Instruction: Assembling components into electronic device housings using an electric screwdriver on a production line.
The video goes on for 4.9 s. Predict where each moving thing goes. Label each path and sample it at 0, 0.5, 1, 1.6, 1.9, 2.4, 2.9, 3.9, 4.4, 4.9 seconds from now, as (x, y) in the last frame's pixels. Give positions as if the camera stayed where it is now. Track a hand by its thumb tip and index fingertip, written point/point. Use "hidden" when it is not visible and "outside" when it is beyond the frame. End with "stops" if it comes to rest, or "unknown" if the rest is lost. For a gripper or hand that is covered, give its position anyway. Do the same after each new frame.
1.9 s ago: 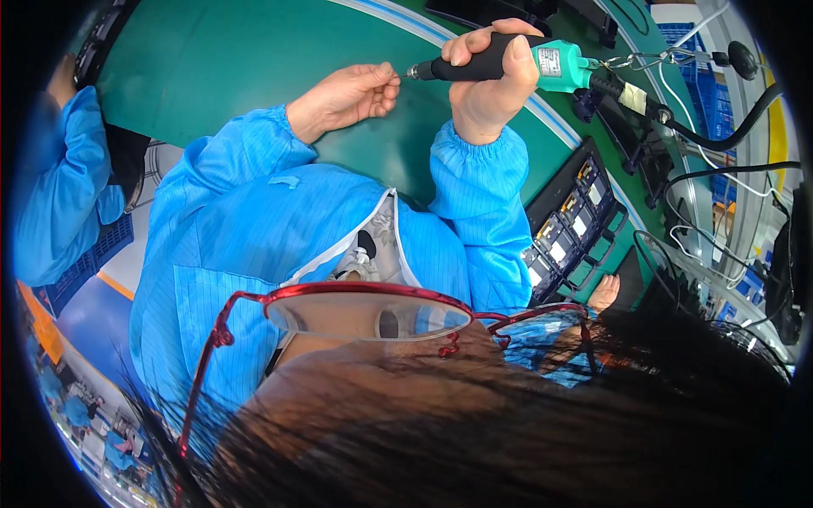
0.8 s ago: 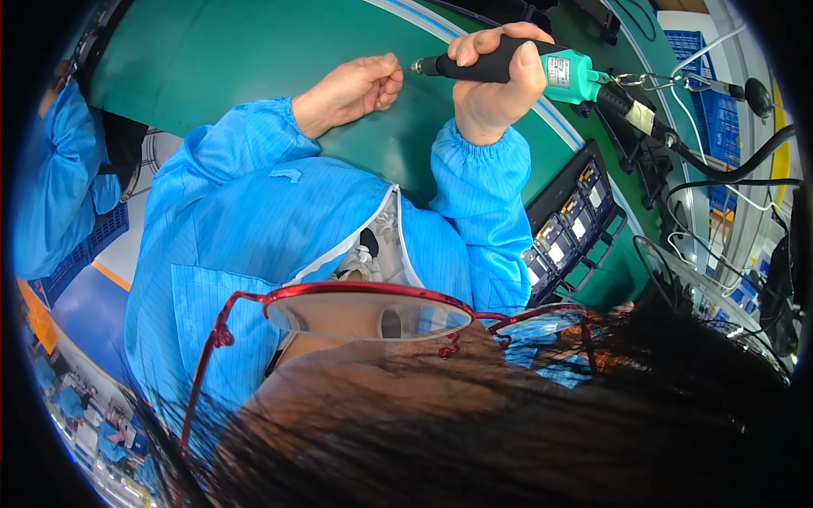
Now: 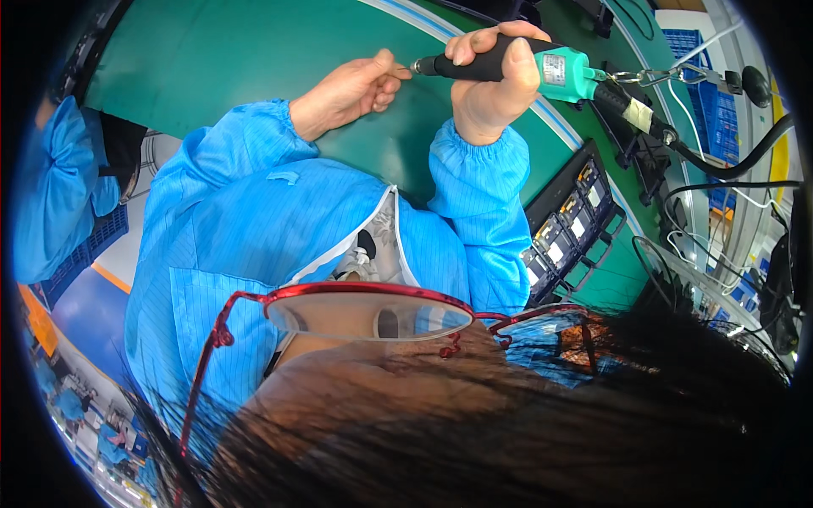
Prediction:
green and black electric screwdriver: (511, 65) (549, 78) (567, 74) (552, 91) (501, 80) (555, 109) (567, 115) (568, 116) (559, 110) (569, 102)
left hand: (392, 52)/(402, 78) outside outside (302, 35)/(362, 55) (330, 48)/(384, 65) (344, 81)/(364, 51) (346, 91)/(369, 47) (418, 63)/(420, 74) (423, 79)/(430, 89) (418, 64)/(433, 87)
right hand: (521, 51)/(512, 24) (579, 61)/(568, 49) (581, 55)/(559, 51) (589, 72)/(560, 53) (527, 54)/(499, 32) (617, 107)/(586, 70) (624, 114)/(594, 76) (640, 110)/(609, 77) (637, 106)/(605, 80) (612, 92)/(596, 66)

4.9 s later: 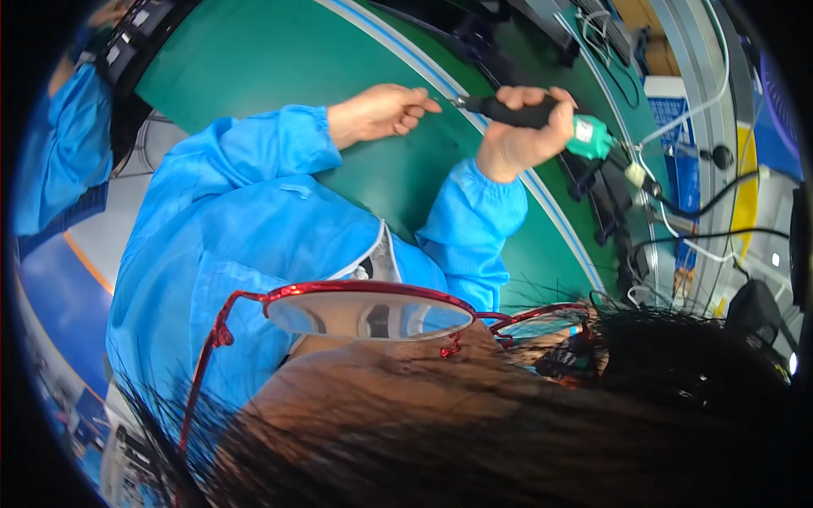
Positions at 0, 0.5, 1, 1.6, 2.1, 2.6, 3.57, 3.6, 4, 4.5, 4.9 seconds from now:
green and black electric screwdriver: (536, 117) (540, 124) (549, 132) (529, 122) hidden hidden outside outside outside outside outside
black tray of four device housings: (140, 33) (140, 33) (140, 33) (140, 33) (215, 6) (219, 6) (218, 11) (220, 10) (226, 20) stops
left hand: (427, 90)/(435, 111) (433, 93)/(437, 111) (453, 109)/(451, 119) (406, 38)/(415, 57) outside outside outside outside outside outside outside
right hand: (568, 107)/(559, 91) (566, 110)/(553, 94) (580, 117)/(575, 106) (602, 124)/(581, 107) (590, 63)/(566, 51) (558, 12)/(532, 5) outside outside outside outside unknown

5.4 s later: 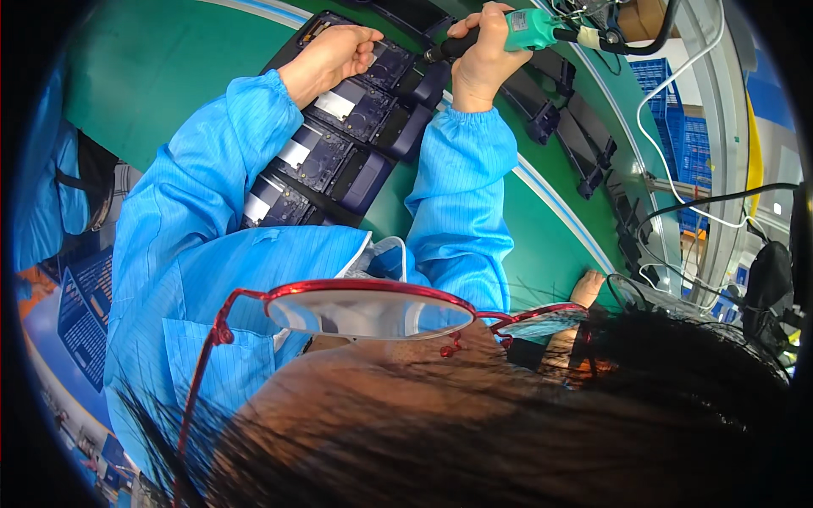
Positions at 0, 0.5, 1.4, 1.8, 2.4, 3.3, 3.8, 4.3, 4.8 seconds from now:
green and black electric screwdriver: (493, 38) (484, 37) (497, 39) (500, 43) (494, 42) (510, 70) (520, 105) (481, 90) (479, 87)
left hand: (370, 31)/(380, 37) (375, 36)/(382, 40) (381, 32)/(391, 41) (382, 32)/(391, 41) (383, 33)/(395, 40) (380, 40)/(395, 46) (370, 50)/(378, 58) (363, 53)/(353, 73) (369, 54)/(360, 72)
right hand: (499, 6)/(496, 7) (483, 8)/(482, 11) (518, 20)/(502, 8) (524, 24)/(507, 10) (516, 22)/(499, 9) (552, 46)/(530, 37) (537, 79)/(528, 63) (472, 51)/(469, 50) (467, 47)/(466, 46)

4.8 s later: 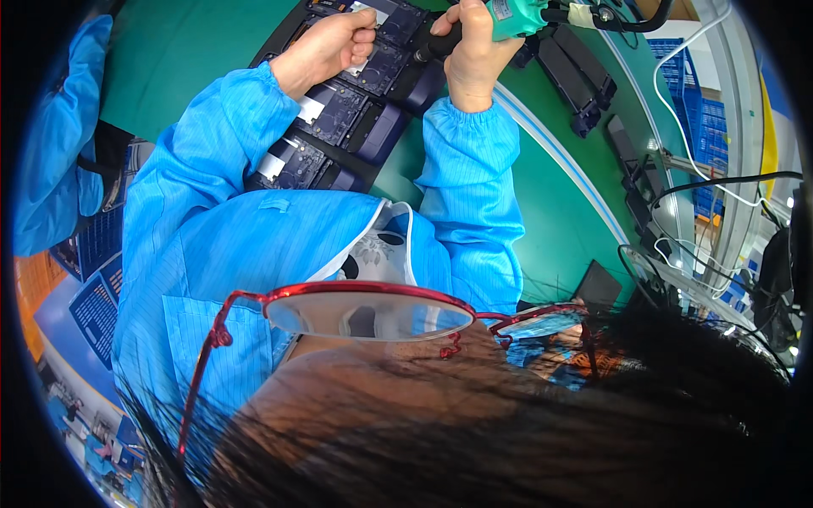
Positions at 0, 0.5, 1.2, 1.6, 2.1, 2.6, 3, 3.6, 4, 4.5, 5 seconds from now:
green and black electric screwdriver: (483, 27) (473, 21) (493, 22) (490, 25) (485, 66) (434, 69) (434, 67) (488, 75) stops
right hand: outside outside (518, 5)/outside (512, 7)/outside (499, 40)/(477, 24) (415, 44)/(415, 36) (425, 47)/(413, 36) (525, 60)/(495, 34) unknown

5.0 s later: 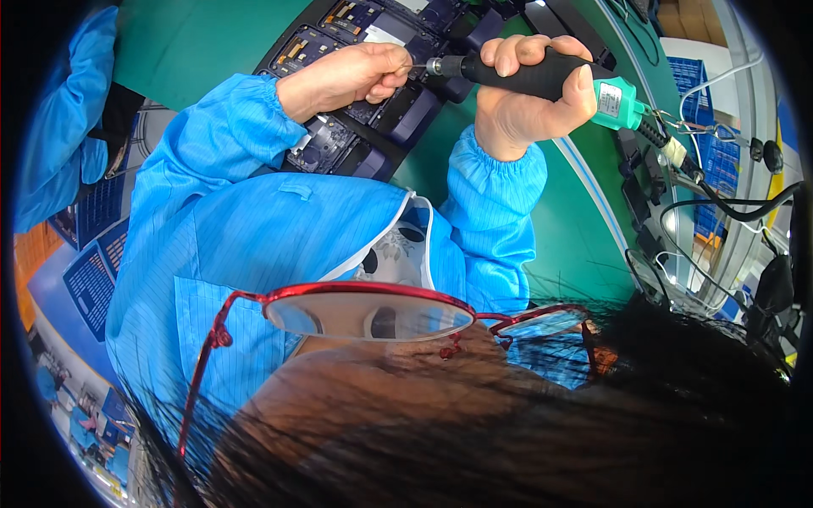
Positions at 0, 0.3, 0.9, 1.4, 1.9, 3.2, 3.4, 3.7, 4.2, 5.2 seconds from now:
green and black electric screwdriver: (546, 80) (544, 79) (539, 80) (495, 67) (483, 63) (536, 70) (537, 69) (543, 69) (542, 67) (533, 72)
left hand: (411, 57)/(398, 77) (410, 56)/(398, 77) (410, 54)/(409, 75) (397, 41)/(402, 48) (390, 35)/(396, 47) (400, 31)/(402, 62) (397, 27)/(397, 61) (399, 29)/(393, 64) (398, 30)/(394, 66) (388, 23)/(389, 59)
right hand: (590, 76)/(565, 42) (586, 74)/(563, 40) (578, 73)/(555, 38) (492, 43)/(485, 24) (475, 40)/(471, 24) (574, 64)/(556, 30) (574, 65)/(560, 30) (585, 71)/(566, 34) (582, 67)/(566, 30) (567, 68)/(554, 31)

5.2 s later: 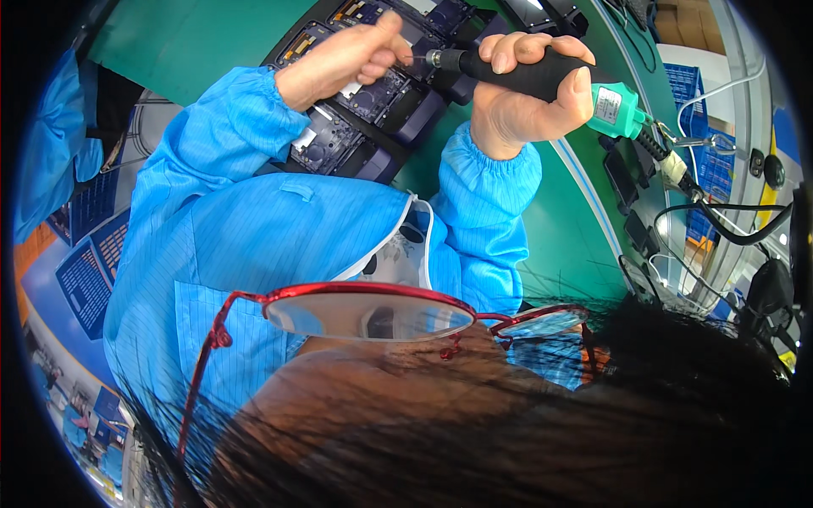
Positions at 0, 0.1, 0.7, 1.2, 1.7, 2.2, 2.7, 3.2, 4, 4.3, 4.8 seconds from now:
green and black electric screwdriver: (546, 80) (541, 81) (453, 75) (452, 74) (450, 78) (523, 137) (524, 140) (527, 153) (464, 16) outside outside
black tray of four device housings: (373, 74) (373, 74) (373, 74) (373, 74) (373, 74) (440, 93) (475, 104) (463, 98) (548, 129) stops
left hand: (400, 21)/(398, 58) (398, 26)/(388, 50) (374, 91)/(366, 70) (372, 93)/(363, 72) (378, 48)/(355, 43) (415, 37)/(381, 24) (430, 83)/(405, 49) (424, 102)/(420, 78) outside/(367, 21) outside/(338, 14) outside/(314, 21)
right hand: (580, 79)/(569, 42) (573, 77)/(559, 40) (433, 64)/(422, 44) (441, 63)/(426, 44) (416, 74)/(412, 59) (510, 118)/(511, 105) (517, 123)/(514, 120) (528, 132)/(535, 131) (490, 5)/outside outside outside

